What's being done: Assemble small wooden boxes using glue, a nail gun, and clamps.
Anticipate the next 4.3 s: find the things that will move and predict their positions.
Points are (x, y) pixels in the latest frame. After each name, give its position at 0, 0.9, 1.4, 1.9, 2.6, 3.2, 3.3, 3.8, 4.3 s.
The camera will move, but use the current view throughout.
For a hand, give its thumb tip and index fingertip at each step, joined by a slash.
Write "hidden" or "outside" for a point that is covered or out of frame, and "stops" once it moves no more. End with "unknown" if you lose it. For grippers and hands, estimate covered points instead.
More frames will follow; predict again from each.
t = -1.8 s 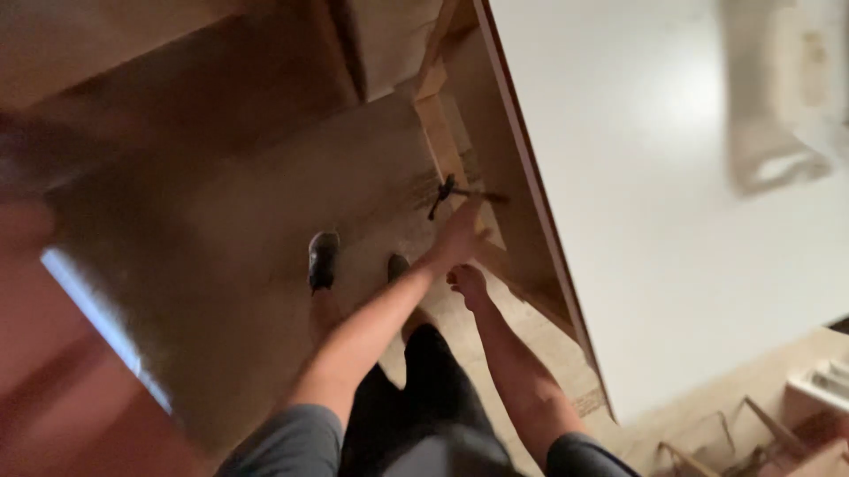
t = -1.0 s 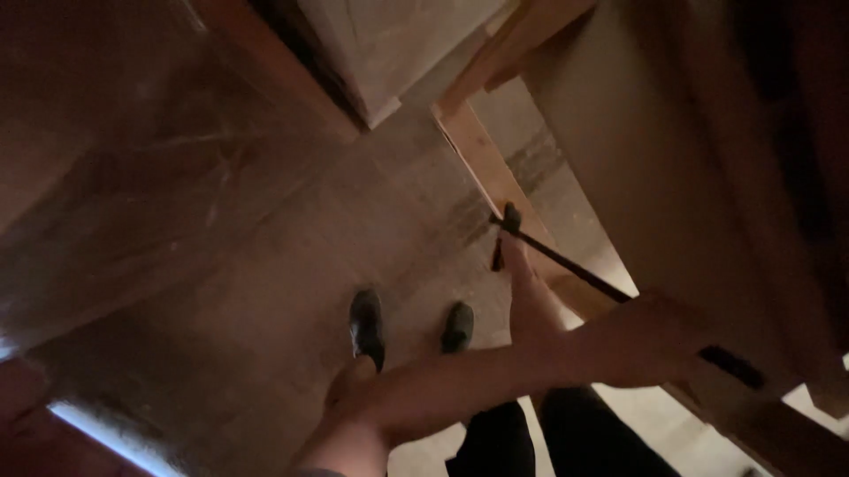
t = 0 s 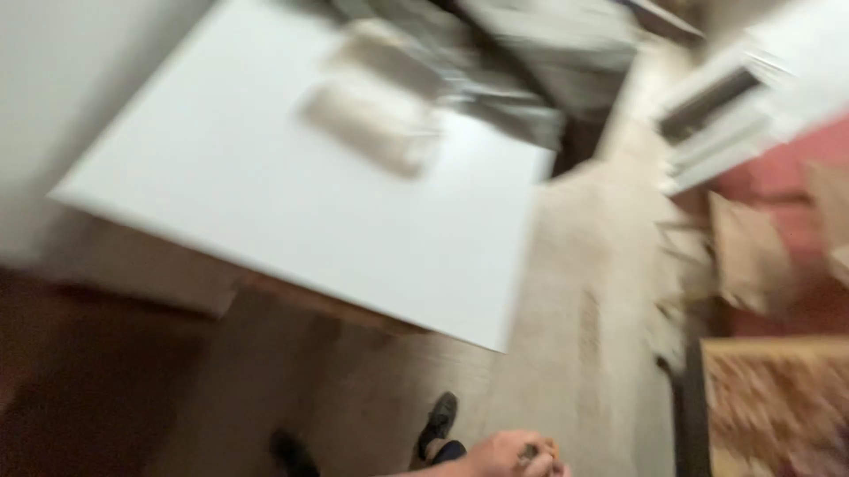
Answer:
black and orange bar clamp: (533, 454) (831, 153) outside outside outside outside outside outside outside
left hand: (547, 457)/(548, 459) (681, 201)/(667, 193) (766, 79)/(759, 83) outside outside outside outside outside outside

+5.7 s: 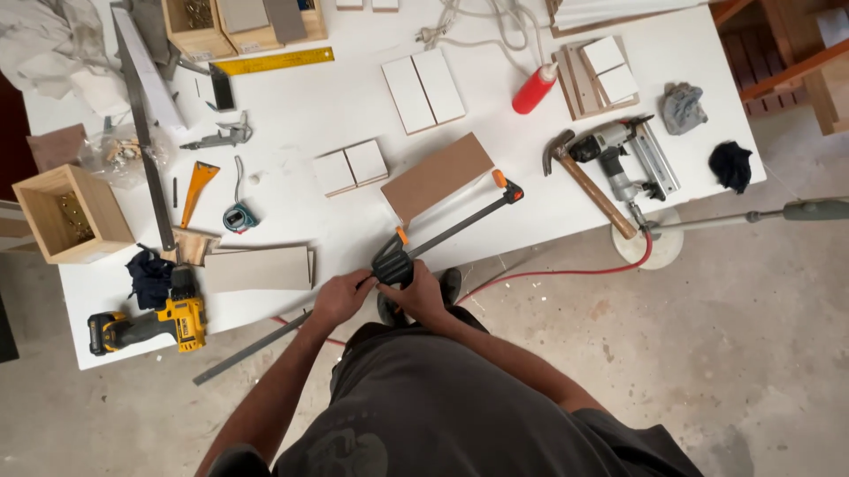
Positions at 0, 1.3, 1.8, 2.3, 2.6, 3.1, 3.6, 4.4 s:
black and orange bar clamp: (382, 269) (380, 268) (376, 263) (366, 249) (361, 239) (378, 228) stops
left hand: (375, 283)/(374, 278) (376, 275)/(364, 284) (371, 271)/(358, 280) (360, 254)/(347, 260) (352, 240)/(338, 245) (348, 239)/(335, 243) (470, 206)/(468, 170) (476, 200)/(478, 177)
right hand: (380, 289)/(408, 276) (396, 262)/(403, 288) (390, 259)/(394, 282) (378, 245)/(380, 265) (406, 259)/(412, 254) (501, 204)/(493, 153) stops

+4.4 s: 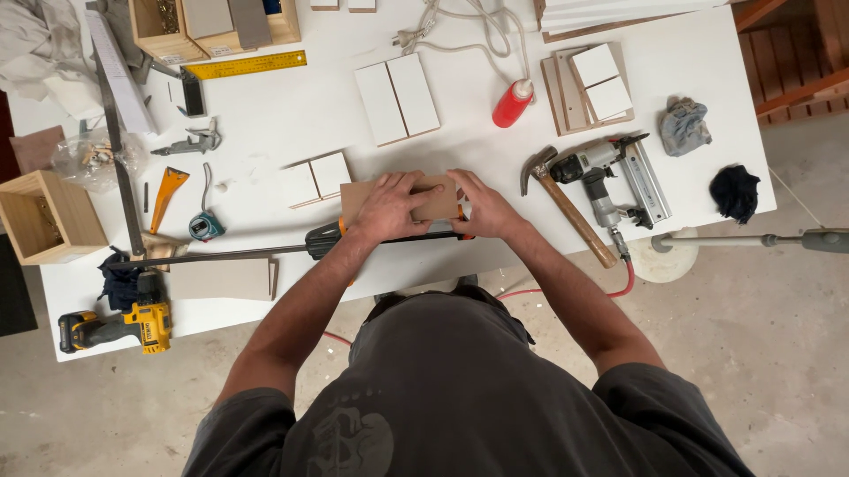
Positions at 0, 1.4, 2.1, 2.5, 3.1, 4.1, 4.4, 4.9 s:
left hand: (429, 222)/(432, 198) (408, 228)/(425, 194) (355, 235)/(367, 182) (358, 231)/(403, 175) (365, 242)/(392, 179) (374, 236)/(400, 166) (378, 227)/(385, 197) (371, 218)/(391, 193)
right hand: (455, 224)/(445, 173) (452, 222)/(443, 173) (449, 225)/(446, 173) (451, 225)/(447, 173) (450, 218)/(440, 167) (445, 213)/(436, 158) stops

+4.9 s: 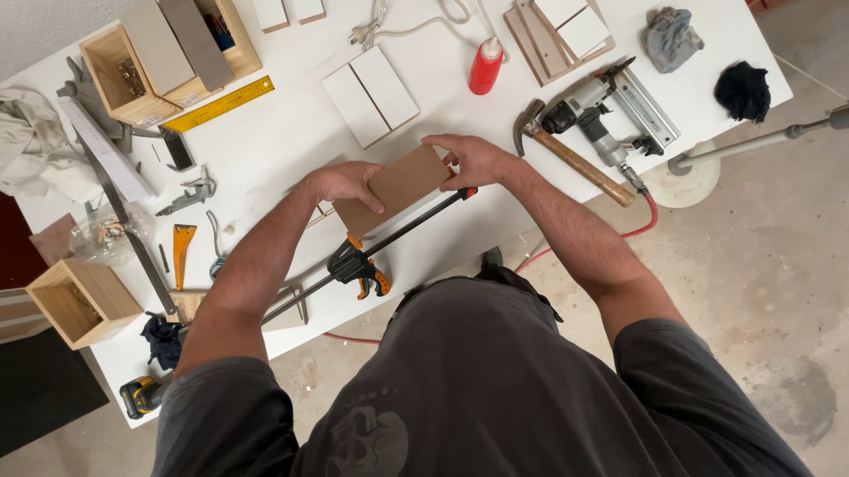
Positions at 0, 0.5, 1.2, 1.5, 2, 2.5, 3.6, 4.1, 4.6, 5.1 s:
left hand: (380, 220)/(393, 190) (379, 219)/(395, 188) (378, 218)/(391, 190) (379, 219)/(391, 191) (385, 216)/(391, 180) (387, 222)/(398, 167) (381, 225)/(397, 170) (384, 228)/(399, 171) (384, 230)/(396, 173) (381, 231)/(391, 176)
right hand: (448, 191)/(424, 141) (443, 197)/(422, 133) (394, 209)/(398, 209) (392, 211)/(393, 211) (393, 210)/(394, 212) (393, 209)/(395, 212) (448, 178)/(438, 173) (600, 103)/(612, 89) (667, 72)/(666, 67) (635, 104)/(629, 105)

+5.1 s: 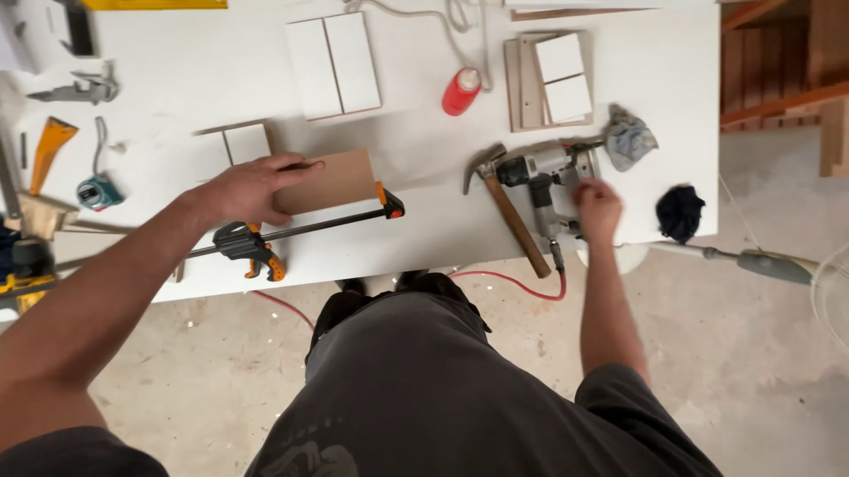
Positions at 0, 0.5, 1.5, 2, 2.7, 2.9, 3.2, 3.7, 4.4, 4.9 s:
silver pneumatic nail gun: (550, 183) (557, 184) (350, 220) (347, 221) (343, 220) (333, 225) (316, 226) (312, 226) (286, 233) (279, 230)
left hand: (285, 226)/(317, 173) (291, 224)/(325, 174) (295, 218)/(335, 172) (292, 220)/(331, 175) (294, 222)/(331, 178) (297, 222)/(332, 180) (294, 221)/(332, 178) (290, 224)/(326, 182) (297, 223)/(330, 182) (299, 222)/(333, 180)
right hand: (585, 188)/(580, 187) (536, 212)/(561, 200) (356, 240)/(380, 266) (352, 237)/(374, 266) (343, 233)/(365, 267) (327, 238)/(354, 271) (316, 241)/(340, 273) (312, 240)/(337, 273) (292, 250)/(317, 286) (283, 248)/(308, 279)

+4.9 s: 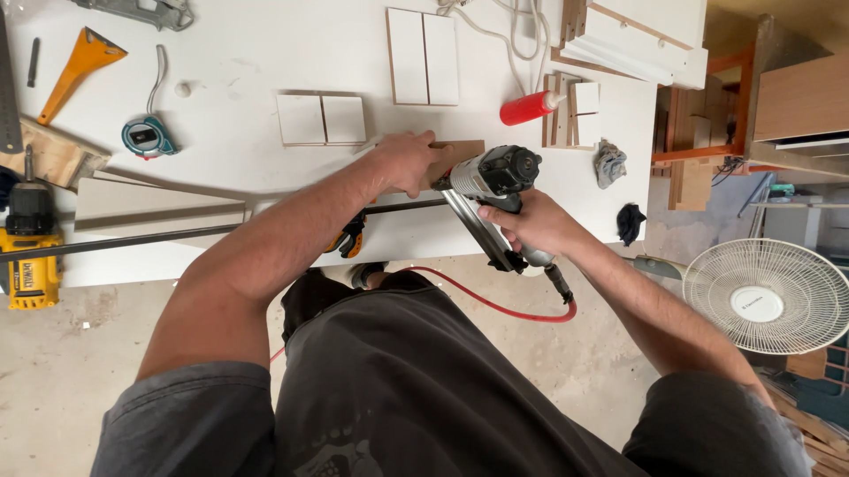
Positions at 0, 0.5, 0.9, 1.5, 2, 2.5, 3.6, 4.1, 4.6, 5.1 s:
silver pneumatic nail gun: (495, 195) (498, 194) (484, 199) (479, 199) (479, 202) (465, 199) (464, 195) (488, 203) (599, 238) (592, 207)
left hand: (409, 194)/(443, 159) (410, 193)/(444, 160) (411, 191)/(449, 153) (410, 192)/(442, 136) (397, 172)/(414, 149) (401, 178)/(417, 150) (399, 178)/(417, 144) (394, 178)/(414, 149) (416, 179)/(420, 160) (524, 224)/(521, 232)
right hand: (482, 211)/(506, 240) (483, 216)/(510, 241) (471, 219)/(498, 246) (461, 214)/(488, 241) (460, 215)/(478, 241) (447, 212)/(472, 241) (448, 214)/(478, 243) (474, 224)/(496, 254) (620, 240)/(592, 251) (579, 224)/(582, 220)

